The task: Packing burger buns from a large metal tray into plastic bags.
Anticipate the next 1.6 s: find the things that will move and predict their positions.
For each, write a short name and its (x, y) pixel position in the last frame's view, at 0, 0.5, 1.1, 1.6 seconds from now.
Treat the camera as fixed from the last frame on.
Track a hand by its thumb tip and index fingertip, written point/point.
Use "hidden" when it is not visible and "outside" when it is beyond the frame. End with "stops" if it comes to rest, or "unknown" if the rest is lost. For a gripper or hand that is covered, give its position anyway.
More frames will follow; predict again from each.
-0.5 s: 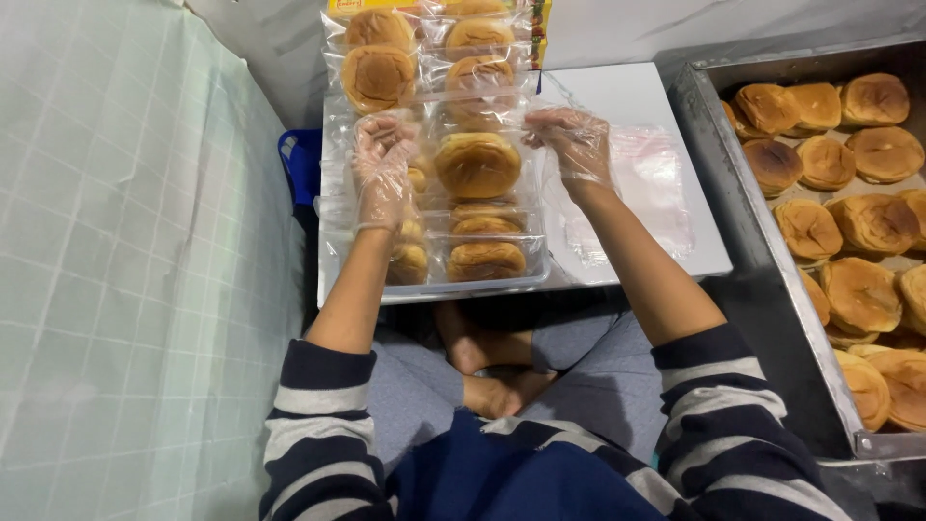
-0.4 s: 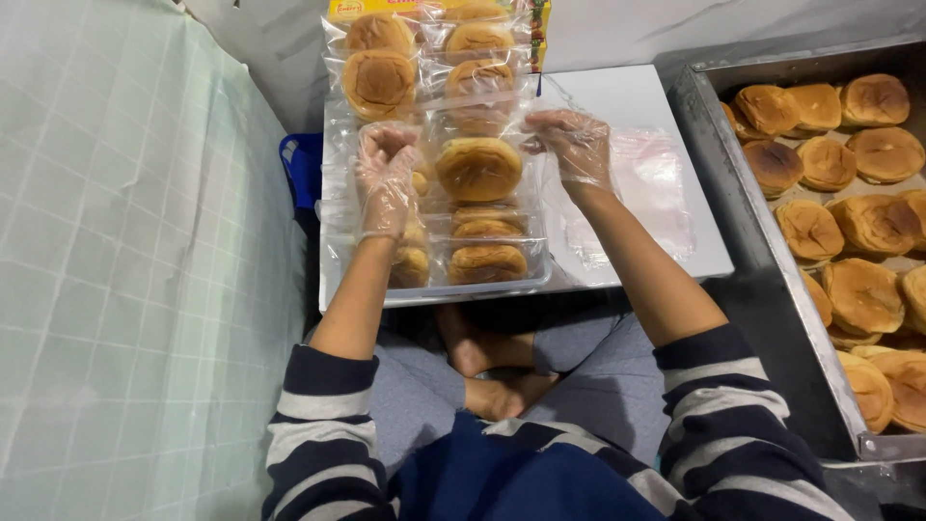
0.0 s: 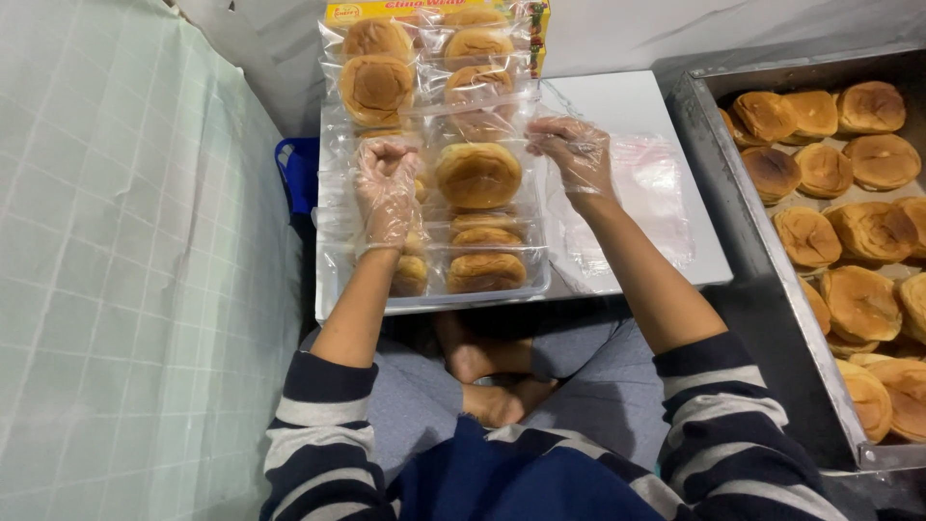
left hand: (413, 151)/(394, 150) (426, 151)/(428, 131) (436, 148)/(435, 143) (437, 134)/(438, 147)
right hand: (528, 135)/(527, 127) (531, 139)/(529, 123) (540, 137)/(540, 140) (544, 110)/(544, 123)

